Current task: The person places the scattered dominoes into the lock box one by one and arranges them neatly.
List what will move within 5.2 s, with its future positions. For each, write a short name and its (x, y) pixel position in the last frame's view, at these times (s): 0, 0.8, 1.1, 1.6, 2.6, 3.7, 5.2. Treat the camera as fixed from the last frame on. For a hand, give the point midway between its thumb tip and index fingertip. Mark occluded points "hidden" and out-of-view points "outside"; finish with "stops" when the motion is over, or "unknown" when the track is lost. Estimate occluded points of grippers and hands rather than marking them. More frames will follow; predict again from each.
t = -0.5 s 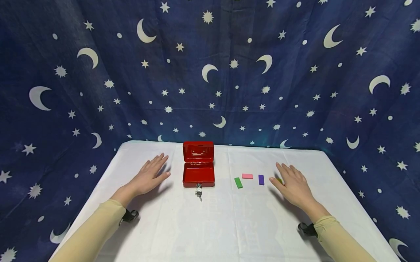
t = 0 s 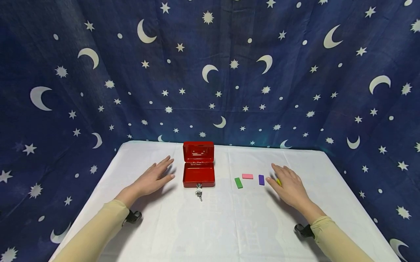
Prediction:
left hand: (174, 168) (186, 175) (188, 176) (187, 179) stops
right hand: (273, 172) (263, 177) (261, 178) (257, 181) (245, 184) (241, 184) (243, 192)

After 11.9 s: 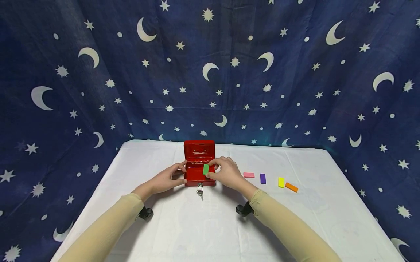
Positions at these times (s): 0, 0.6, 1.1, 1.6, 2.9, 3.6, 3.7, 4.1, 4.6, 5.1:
green domino: (206, 170) (195, 170) (190, 173) stops
right hand: (209, 171) (197, 171) (192, 175) (192, 175) (192, 175) (198, 171) (200, 170) (217, 167) (240, 171) (252, 174)

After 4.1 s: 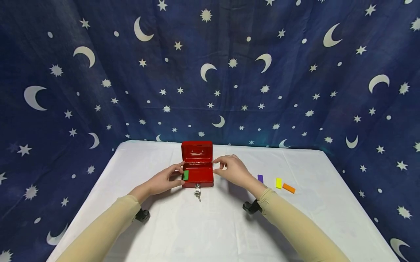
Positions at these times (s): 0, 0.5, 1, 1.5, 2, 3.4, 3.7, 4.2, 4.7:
right hand: (215, 168) (237, 172) (250, 175) (255, 178) (262, 179) stops

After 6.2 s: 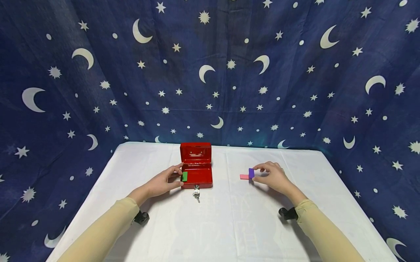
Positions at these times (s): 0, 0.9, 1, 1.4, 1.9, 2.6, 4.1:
purple domino: (251, 173) (237, 174) (235, 174) (229, 175) (217, 175) (202, 175) (190, 175)
right hand: (255, 175) (240, 176) (238, 176) (232, 177) (221, 177) (205, 176) (193, 176)

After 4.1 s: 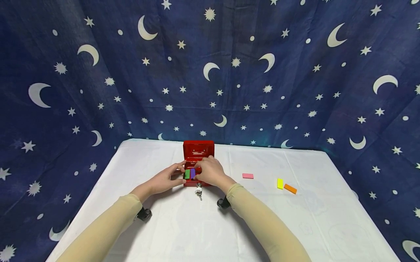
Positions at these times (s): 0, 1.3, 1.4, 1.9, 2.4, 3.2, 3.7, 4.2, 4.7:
right hand: (196, 175) (195, 176) (195, 176) (195, 176) (194, 175) (202, 171) (212, 169) (237, 168) (258, 170)

